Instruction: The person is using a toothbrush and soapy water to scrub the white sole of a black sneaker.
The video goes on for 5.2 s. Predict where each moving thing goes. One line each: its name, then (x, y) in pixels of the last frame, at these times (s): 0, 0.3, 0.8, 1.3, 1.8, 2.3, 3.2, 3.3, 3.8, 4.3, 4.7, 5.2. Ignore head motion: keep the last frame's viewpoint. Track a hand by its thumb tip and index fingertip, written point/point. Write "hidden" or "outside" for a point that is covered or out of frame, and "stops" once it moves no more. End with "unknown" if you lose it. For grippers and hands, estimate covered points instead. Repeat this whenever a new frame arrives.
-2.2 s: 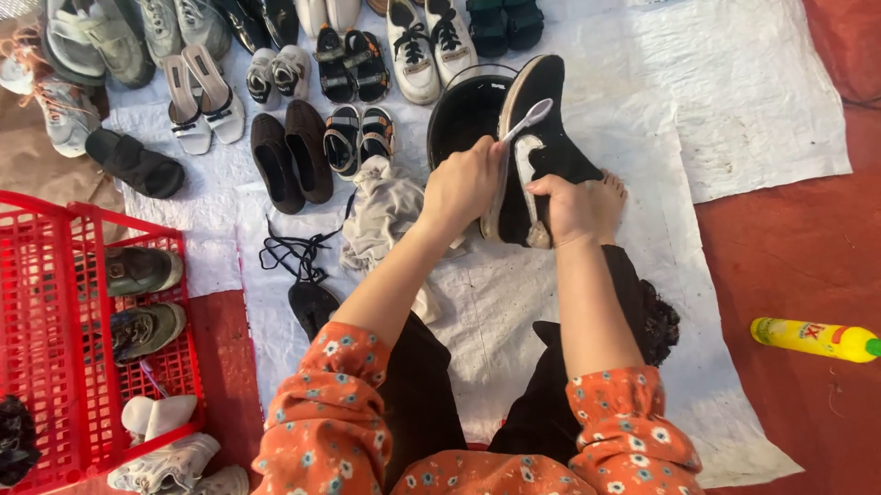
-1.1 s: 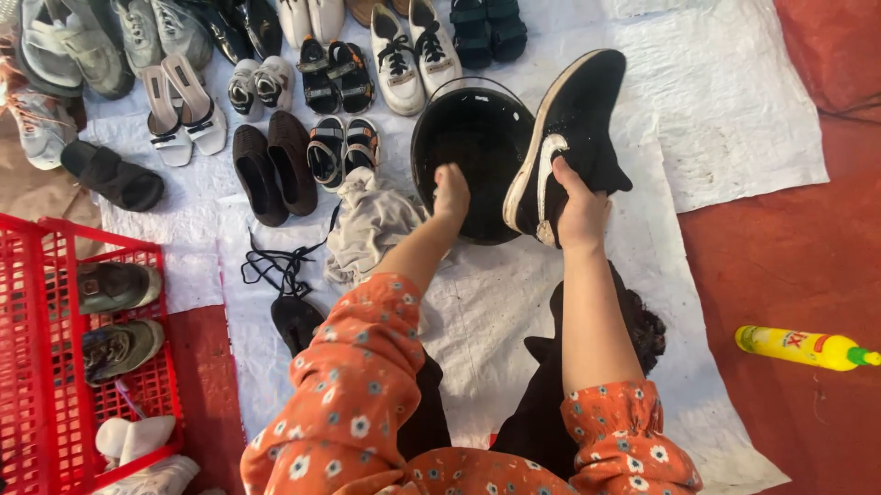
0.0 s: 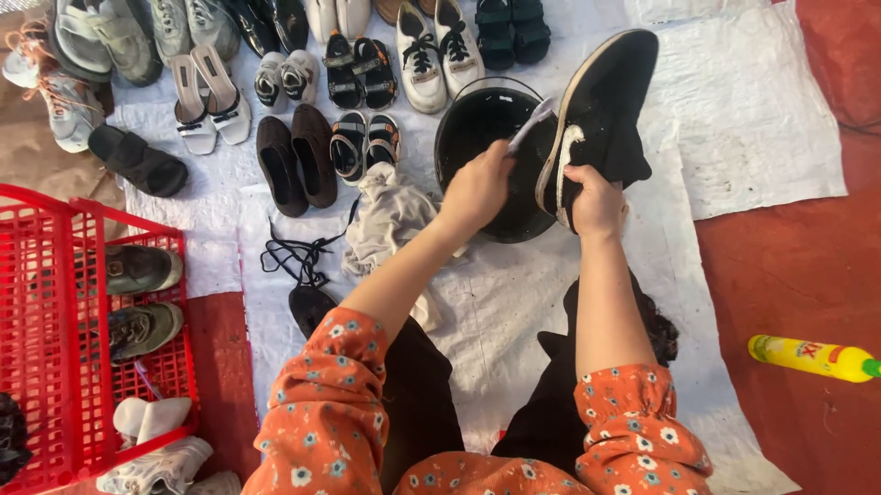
black sneaker with white sole: (600, 124) (597, 129) (599, 137) (596, 140) (595, 139) (597, 138) (614, 133) (619, 134) (636, 132) (599, 128) (611, 126) (587, 127)
white and lilac toothbrush: (526, 128) (502, 131) (503, 195) (553, 133) (532, 154) (550, 150) (571, 121) (573, 133) (582, 145) (500, 143) (511, 173) (560, 146)
left hand: (509, 164)/(511, 155) (479, 163)/(480, 153) (475, 192)/(477, 195) (508, 134)/(527, 122) (496, 143)/(514, 135) (512, 140)/(532, 130) (529, 156)/(546, 124) (532, 162)/(549, 131) (540, 180)/(555, 147) (476, 162)/(481, 147) (481, 183)/(490, 180) (523, 155)/(527, 149)
right hand: (559, 166)/(586, 169) (563, 165)/(589, 157) (581, 174)/(596, 153) (586, 176)/(598, 145) (595, 179)/(607, 144) (600, 183)/(610, 149) (604, 171)/(620, 137) (607, 170)/(622, 137) (619, 169)/(631, 137) (607, 187)/(615, 151) (631, 158)/(627, 130) (625, 135)/(586, 114)

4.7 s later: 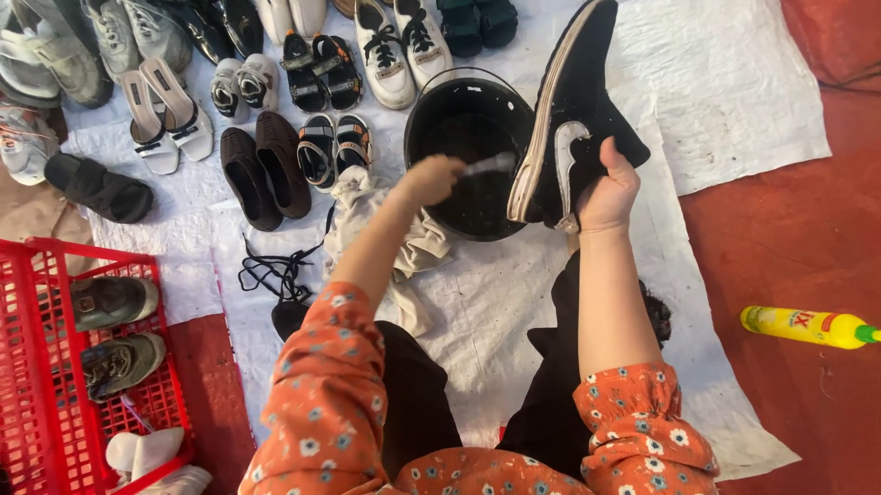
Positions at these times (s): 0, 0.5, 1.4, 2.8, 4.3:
black sneaker with white sole: (573, 114) (545, 120) (541, 121) (541, 126) (562, 121)
white and lilac toothbrush: (482, 166) (521, 140) (509, 117) (517, 149) (443, 130)
left hand: (451, 179)/(462, 175) (484, 153)/(488, 145) (480, 147)/(482, 135) (480, 158)/(482, 153) (425, 161)/(416, 161)
right hand: (595, 146)/(589, 116) (583, 126)/(542, 106) (583, 122)/(548, 107) (544, 127)/(533, 116) (607, 136)/(577, 104)

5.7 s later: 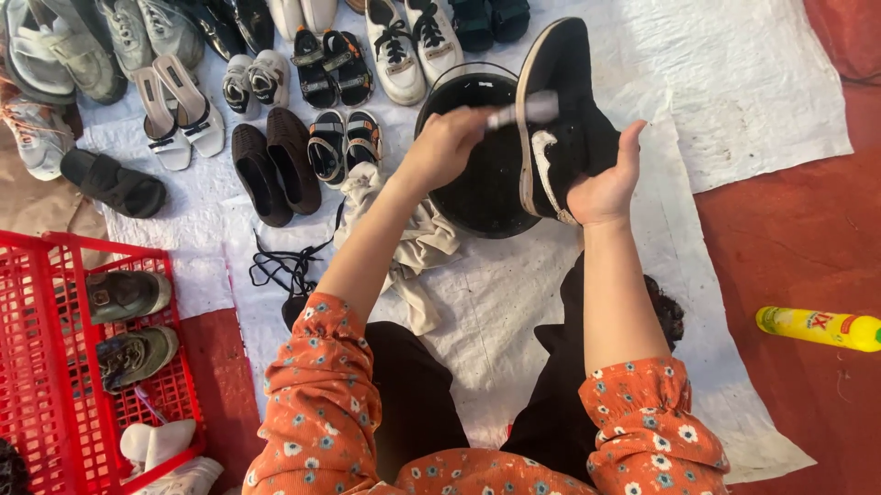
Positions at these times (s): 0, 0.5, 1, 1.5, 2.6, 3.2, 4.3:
black sneaker with white sole: (563, 121) (569, 118) (555, 128) (558, 144) (539, 113) (532, 112) (501, 122)
white and lilac toothbrush: (515, 114) (517, 151) (489, 110) (451, 88) (525, 145) (509, 143) (504, 124)
left hand: (481, 134)/(498, 120) (481, 150)/(500, 141) (524, 185)/(499, 153) (456, 124)/(456, 124) (495, 188)/(489, 191) (488, 192)/(483, 194) (486, 178)/(478, 184)
right hand: (648, 119)/(571, 92) (662, 117)/(583, 87) (631, 101)/(557, 89) (634, 118)/(570, 118) (559, 114)/(546, 115) (530, 118)/(526, 113) (515, 147)/(516, 138)

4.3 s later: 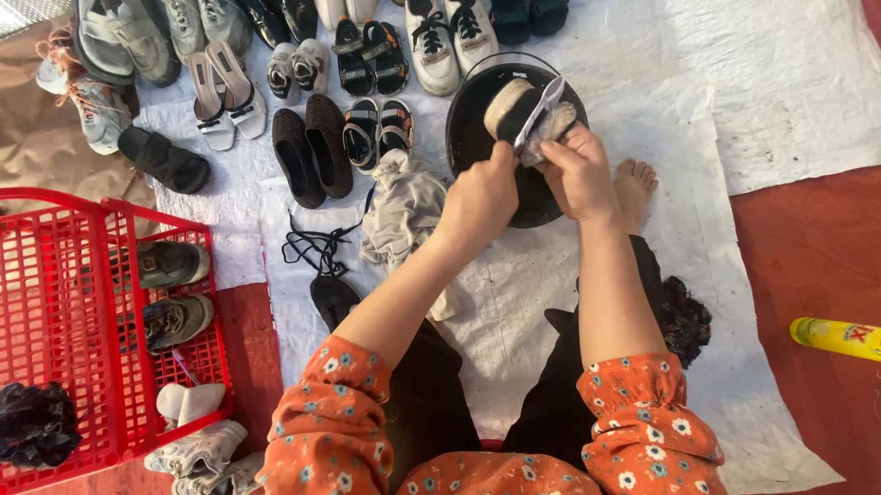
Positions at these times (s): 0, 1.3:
black sneaker with white sole: (530, 117) (549, 127)
white and lilac toothbrush: (533, 118) (467, 104)
left hand: (511, 171)/(504, 177) (460, 140)/(462, 155)
right hand: (542, 142)/(544, 133) (559, 144)/(551, 134)

